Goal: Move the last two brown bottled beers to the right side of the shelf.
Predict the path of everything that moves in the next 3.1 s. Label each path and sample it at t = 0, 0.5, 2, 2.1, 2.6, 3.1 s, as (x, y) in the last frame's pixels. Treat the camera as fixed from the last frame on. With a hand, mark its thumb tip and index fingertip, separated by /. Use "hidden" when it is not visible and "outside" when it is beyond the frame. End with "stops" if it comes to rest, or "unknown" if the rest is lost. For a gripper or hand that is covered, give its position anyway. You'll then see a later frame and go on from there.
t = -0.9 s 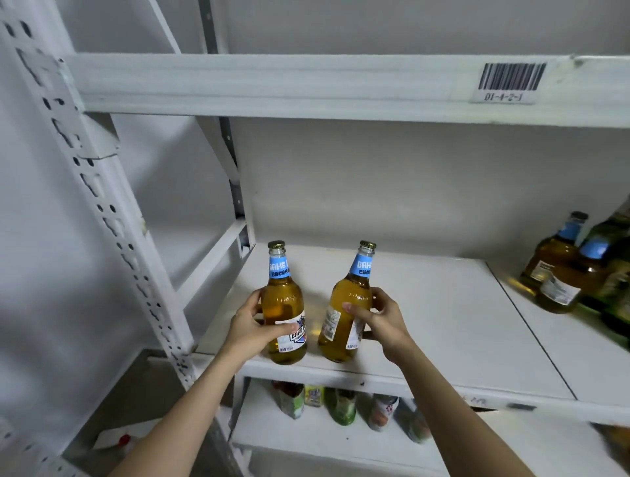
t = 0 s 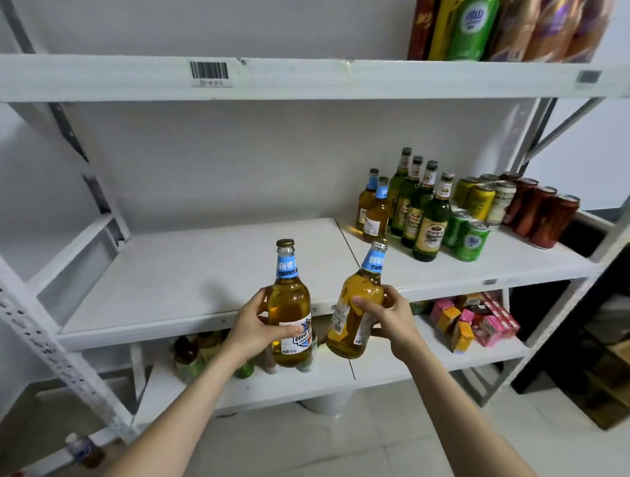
amber beer bottle with blue neck label: (289, 310) (383, 274) (367, 245) (365, 246) (398, 251) (399, 243)
amber beer bottle with blue neck label: (357, 305) (458, 254) (400, 213) stops
left hand: (302, 332)/(286, 296) (397, 292)/(375, 260) (381, 263)/(359, 245) (374, 270)/(358, 251) (403, 279)/(388, 259) (405, 271)/(388, 254)
right hand: (353, 300)/(367, 286) (432, 256)/(441, 247) (385, 231)/(393, 219) (391, 232)/(398, 225) (404, 259)/(404, 247) (408, 247)/(406, 239)

